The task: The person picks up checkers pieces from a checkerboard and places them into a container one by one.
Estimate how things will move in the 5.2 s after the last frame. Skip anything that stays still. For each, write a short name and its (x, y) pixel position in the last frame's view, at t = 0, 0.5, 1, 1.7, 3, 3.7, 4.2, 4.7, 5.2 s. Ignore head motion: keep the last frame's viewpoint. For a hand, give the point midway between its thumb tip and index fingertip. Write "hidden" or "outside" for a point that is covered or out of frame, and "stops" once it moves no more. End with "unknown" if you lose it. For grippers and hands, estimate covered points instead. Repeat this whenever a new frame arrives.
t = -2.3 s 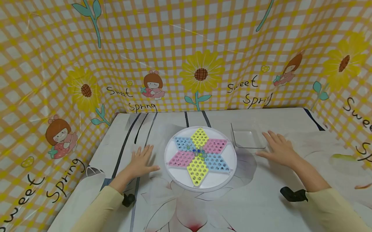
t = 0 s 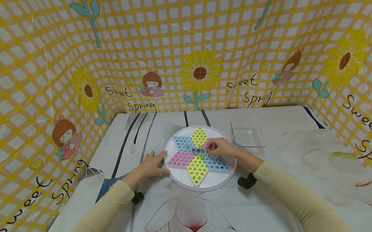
clear glass marble: (208, 152) (209, 144) (218, 131) (235, 122) (253, 126) (237, 143) (237, 143) hidden hidden
right hand: (217, 152) (218, 144) (226, 133) (242, 123) (260, 126) (257, 125) (242, 124) (230, 130) (220, 137)

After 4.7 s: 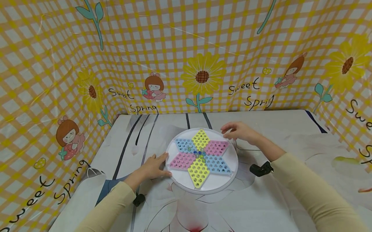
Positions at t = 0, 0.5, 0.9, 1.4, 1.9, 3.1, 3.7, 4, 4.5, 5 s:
light blue marble: hidden hidden hidden (204, 154) (204, 154) (207, 151) (217, 139) (223, 136) (234, 132) (244, 132)
right hand: (231, 133) (221, 140) (216, 147) (215, 152) (214, 154) (216, 151) (225, 140) (231, 136) (242, 132) (252, 132)

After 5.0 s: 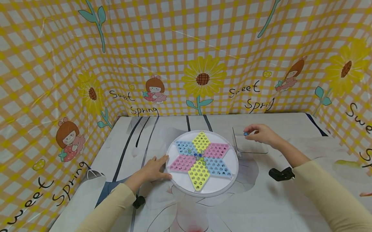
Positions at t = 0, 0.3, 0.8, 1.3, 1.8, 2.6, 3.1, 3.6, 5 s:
light blue marble: (245, 134) (250, 135) (255, 138) (237, 148) stops
pale green glass marble: hidden hidden hidden hidden hidden hidden hidden (202, 152) (210, 143)
right hand: (253, 135) (257, 135) (261, 139) (259, 137) (244, 135) (222, 142) (215, 148) (212, 152) (220, 144)

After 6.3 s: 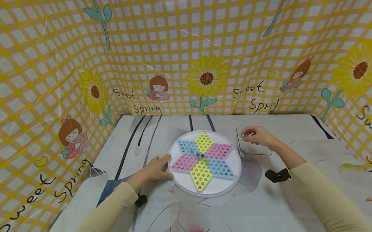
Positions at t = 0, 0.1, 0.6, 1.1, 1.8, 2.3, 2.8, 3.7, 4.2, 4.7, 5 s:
right hand: (251, 137) (252, 137) (256, 139) (257, 139) (245, 140) (230, 147) (218, 155) (216, 163) (216, 165) (217, 160) (219, 157)

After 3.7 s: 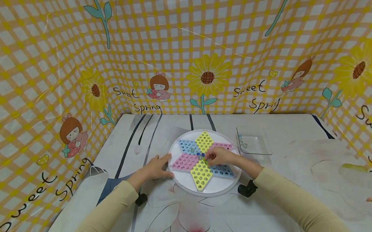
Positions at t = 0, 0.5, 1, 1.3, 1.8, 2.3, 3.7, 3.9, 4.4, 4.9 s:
yellow-green marble: (206, 162) (207, 162) (208, 159) (210, 156) (218, 149) hidden (209, 159) (209, 158) (213, 154) (222, 147)
right hand: (217, 162) (216, 164) (217, 159) (219, 156) (226, 149) (229, 149) (219, 159) (219, 159) (221, 154) (231, 147)

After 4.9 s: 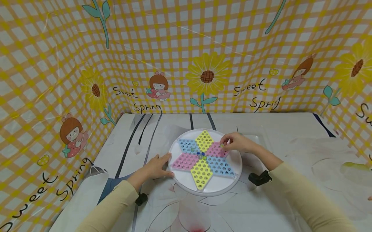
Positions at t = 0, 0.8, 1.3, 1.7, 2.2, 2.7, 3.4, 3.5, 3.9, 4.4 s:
yellow-green marble: (222, 146) (239, 140) (248, 142) (243, 153) stops
right hand: (231, 146) (247, 141) (256, 142) (257, 143) (249, 140) (233, 146) (218, 155) (217, 156) stops

